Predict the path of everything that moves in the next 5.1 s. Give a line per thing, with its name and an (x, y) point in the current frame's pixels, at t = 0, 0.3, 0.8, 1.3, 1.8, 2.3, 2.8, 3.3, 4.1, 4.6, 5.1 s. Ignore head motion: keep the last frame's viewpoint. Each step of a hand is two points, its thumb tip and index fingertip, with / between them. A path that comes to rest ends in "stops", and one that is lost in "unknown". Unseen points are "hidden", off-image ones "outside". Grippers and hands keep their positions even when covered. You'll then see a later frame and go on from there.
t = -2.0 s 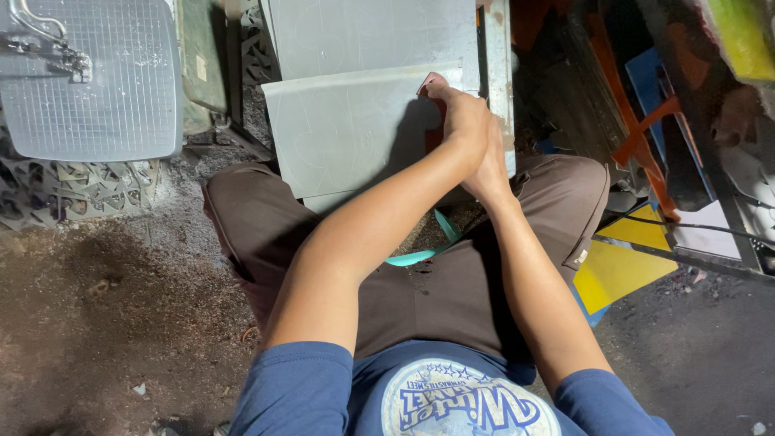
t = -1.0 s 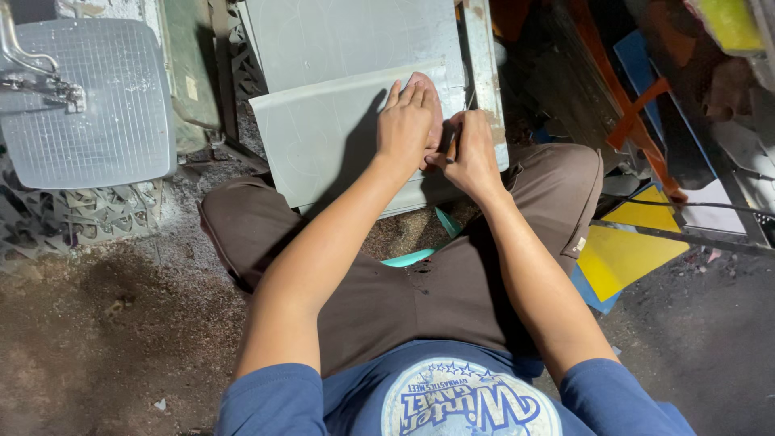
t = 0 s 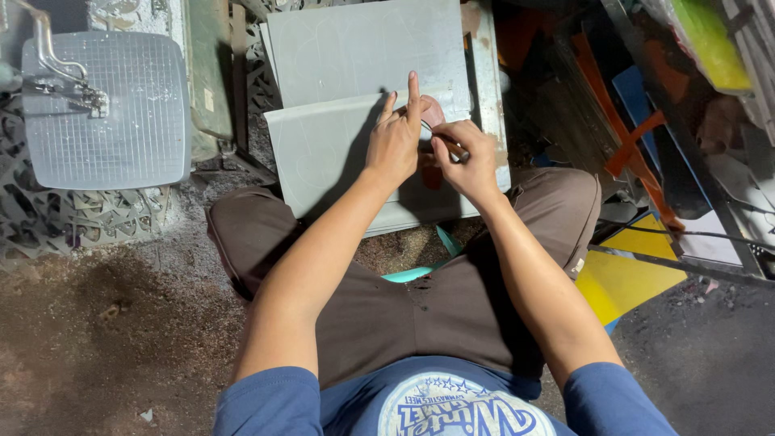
curved reddish-brown template: (436, 126) (437, 124) (437, 123) (439, 130) (439, 130) (437, 121) (431, 118) (438, 171) (428, 126) stops
wooden-handled scribing awl: (446, 143) (444, 148) (441, 148) (443, 160) (434, 169) (434, 155) (439, 141) (483, 182) (421, 195) stops
left hand: (405, 137)/(408, 73) (403, 138)/(407, 73) (403, 135)/(410, 74) (413, 135)/(416, 77) (414, 133)/(416, 85) (420, 137)/(414, 86) (426, 138)/(411, 84) (444, 124)/(451, 79) (425, 144)/(461, 85) (428, 144)/(461, 85) (422, 156)/(460, 85)
right hand: (435, 141)/(435, 130) (433, 145)/(433, 133) (431, 145)/(430, 133) (437, 155)/(436, 143) (429, 161)/(437, 164) (427, 153)/(435, 157) (432, 142)/(430, 144) (468, 172)/(466, 172) (416, 187)/(413, 172) stops

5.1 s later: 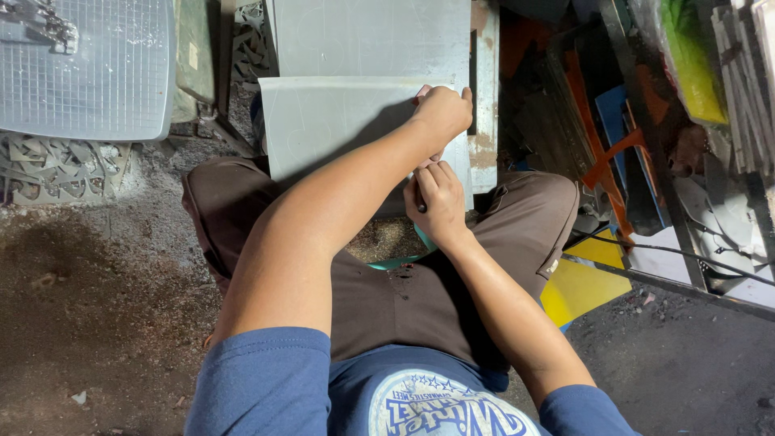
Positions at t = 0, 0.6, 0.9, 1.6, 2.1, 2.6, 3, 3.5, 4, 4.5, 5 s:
curved reddish-brown template: (429, 121) (432, 138) (432, 137) (430, 137) (427, 101) (423, 101) (425, 100) (423, 101) (424, 99) (427, 101) (432, 99)
wooden-handled scribing awl: (419, 193) (433, 209) (437, 209) (453, 207) (562, 130) (451, 50) (443, 51) (441, 50) (444, 47) (455, 48) (491, 58)
left hand: (419, 150)/(465, 86) (425, 149)/(464, 86) (420, 146)/(463, 87) (420, 147)/(461, 87) (430, 142)/(455, 111) (443, 137)/(450, 117) (442, 139)/(454, 115) (441, 138)/(455, 115) (438, 145)/(450, 122) (438, 143)/(444, 124) (446, 145)/(450, 138)
right hand: (414, 181)/(415, 171) (425, 202)/(424, 194) (430, 205)/(429, 196) (447, 204)/(445, 197) (553, 126)/(558, 117) (441, 53)/(441, 59) (435, 59)/(438, 67) (433, 60)/(436, 69) (435, 58)/(446, 68) (445, 49)/(451, 57) (476, 49)/(476, 62)

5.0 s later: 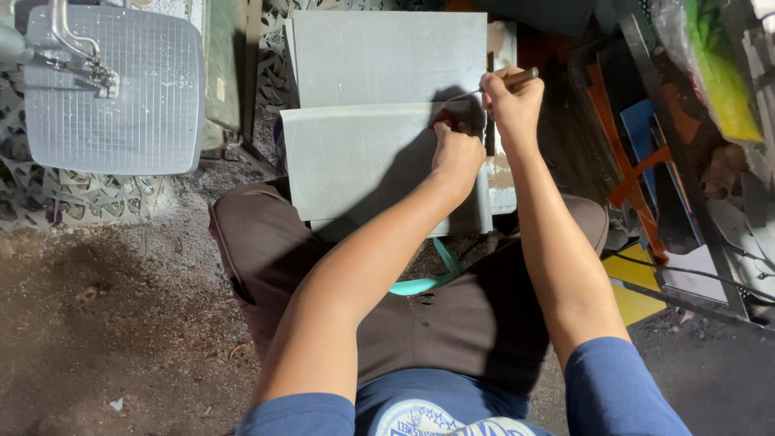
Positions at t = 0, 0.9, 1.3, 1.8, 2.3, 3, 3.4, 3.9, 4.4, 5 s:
curved reddish-brown template: (443, 120) (443, 120) (440, 122) (445, 143) (444, 140) (440, 139) (442, 140) (443, 140) (439, 138) (409, 131)
wooden-handled scribing awl: (501, 82) (494, 82) (500, 98) (501, 133) (499, 163) (486, 191) (474, 210) (465, 223) (500, 213) (521, 145)
left hand: (458, 165)/(462, 157) (455, 164)/(459, 149) (453, 157)/(454, 153) (439, 155)/(444, 125) (441, 164)/(442, 125) (436, 143)/(436, 130) (438, 140)/(439, 132) (436, 146)/(437, 136) (435, 151)/(437, 140) (408, 173)/(387, 151)
right hand: (486, 74)/(486, 86) (478, 76)/(476, 88) (487, 88)/(483, 101) (491, 117)/(485, 129) (490, 149)/(483, 158) (478, 174)/(471, 181) (466, 194)/(461, 198) (457, 208)/(455, 210) (489, 190)/(484, 195) (511, 130)/(508, 127)

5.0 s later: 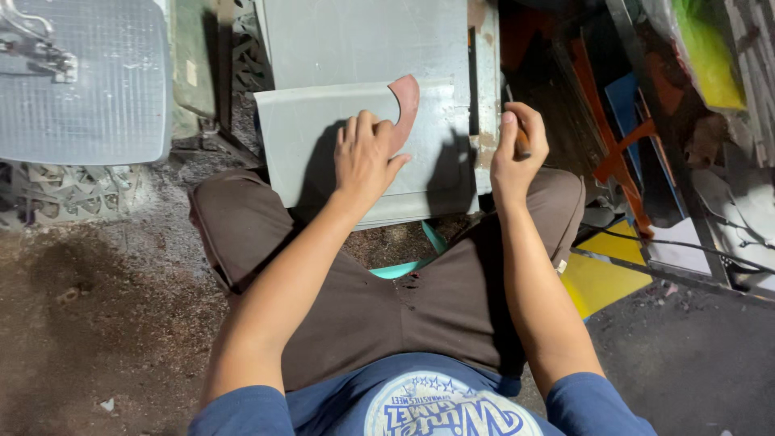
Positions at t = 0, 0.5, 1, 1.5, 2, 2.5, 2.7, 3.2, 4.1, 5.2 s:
curved reddish-brown template: (406, 117) (408, 160) (470, 121) (450, 138) (465, 119) (463, 127) (462, 130) (460, 138) (542, 113) (556, 120)
wooden-handled scribing awl: (518, 131) (430, 176) (479, 135) (461, 150) (476, 134) (474, 142) (473, 145) (471, 153) (548, 122) (572, 130)
gray rectangular sheet with pale edge: (356, 143) (356, 143) (361, 146) (372, 152) (381, 204) stops
gray rectangular sheet with pale edge: hidden hidden hidden hidden hidden hidden (741, 22) outside (406, 130) (384, 88)
left hand: (404, 160)/(383, 138) (417, 182)/(408, 148) (275, 126)/(256, 121) (296, 141)/(278, 143) (344, 109)/(313, 82) (721, 14)/outside (708, 20)/outside outside (330, 174)/(359, 164) (288, 57)/(284, 53)
right hand: (509, 116)/(505, 113) (427, 171)/(415, 143) (481, 145)/(484, 115) (468, 151)/(464, 134) (478, 141)/(478, 114) (469, 141)/(476, 106) (474, 142)/(483, 113) (472, 151)/(475, 125) (529, 121)/(539, 111) (547, 117)/(557, 104)

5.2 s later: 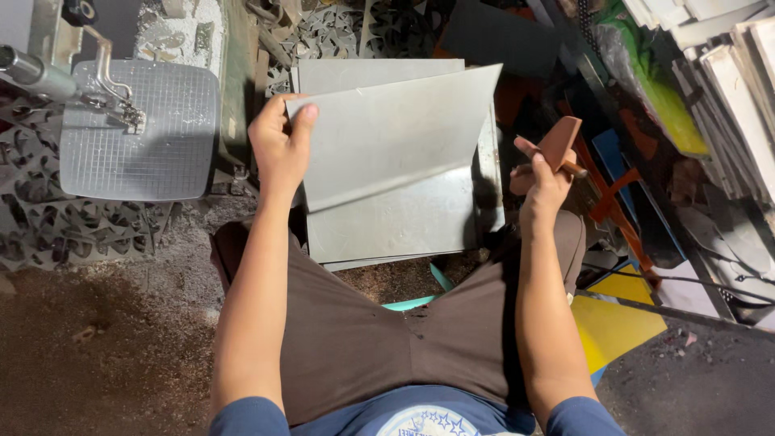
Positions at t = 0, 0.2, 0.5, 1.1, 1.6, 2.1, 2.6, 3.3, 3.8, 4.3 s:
curved reddish-brown template: (547, 155) (516, 153) (524, 141) (503, 149) (490, 152) (484, 153) (498, 145) (474, 155) (418, 156) (352, 157)
wooden-handled scribing awl: (562, 163) (533, 155) (540, 147) (520, 152) (503, 147) (498, 150) (510, 147) (485, 161) (491, 160) (383, 169)
gray rectangular sheet with pale edge: (394, 133) (386, 163) (395, 142) (407, 178) (397, 183) (399, 189) (396, 193) (393, 186) (394, 183) (399, 182)
left hand: (313, 111)/(309, 108) (309, 109)/(311, 116) (305, 108)/(310, 110) (330, 232)/(341, 212) (308, 170)/(305, 172) (313, 174)/(305, 177) (309, 179)/(298, 182) (307, 173)/(301, 175) (304, 165)/(297, 157) (342, 141)/(337, 139)
right hand: (538, 153)/(547, 142) (508, 155)/(516, 145) (516, 146)/(523, 126) (499, 163)/(500, 150) (491, 166)/(491, 150) (488, 166)/(489, 158) (496, 165)/(502, 153) (479, 164)/(483, 155) (489, 154)/(492, 146) (364, 169)/(372, 157)

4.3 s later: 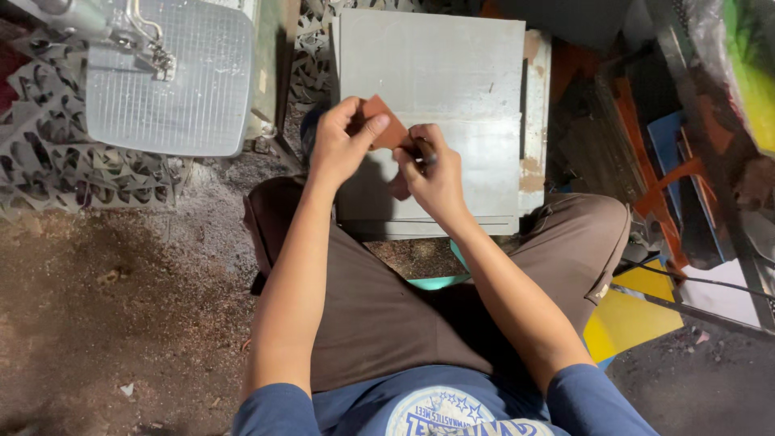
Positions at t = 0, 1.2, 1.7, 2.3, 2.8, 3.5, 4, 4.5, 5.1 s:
curved reddish-brown template: (392, 136) (350, 149) (356, 148) (355, 151) (355, 153) (354, 153) (355, 152) (355, 145) (348, 160)
wooden-handled scribing awl: (424, 151) (378, 191) (380, 195) (380, 196) (379, 197) (380, 197) (385, 193) (382, 193) (390, 224)
left hand: (385, 117)/(378, 114) (347, 145)/(346, 130) (352, 174)/(357, 144) (352, 180)/(355, 148) (349, 180)/(355, 148) (351, 182)/(355, 150) (348, 179)/(355, 152) (356, 168)/(358, 152) (380, 182)/(371, 163)
right hand: (403, 150)/(414, 137) (373, 208)/(369, 179) (375, 210)/(368, 184) (373, 213)/(366, 184) (371, 214)/(364, 185) (372, 213)/(366, 185) (372, 208)/(373, 180) (371, 209)/(370, 184) (379, 221)/(379, 179)

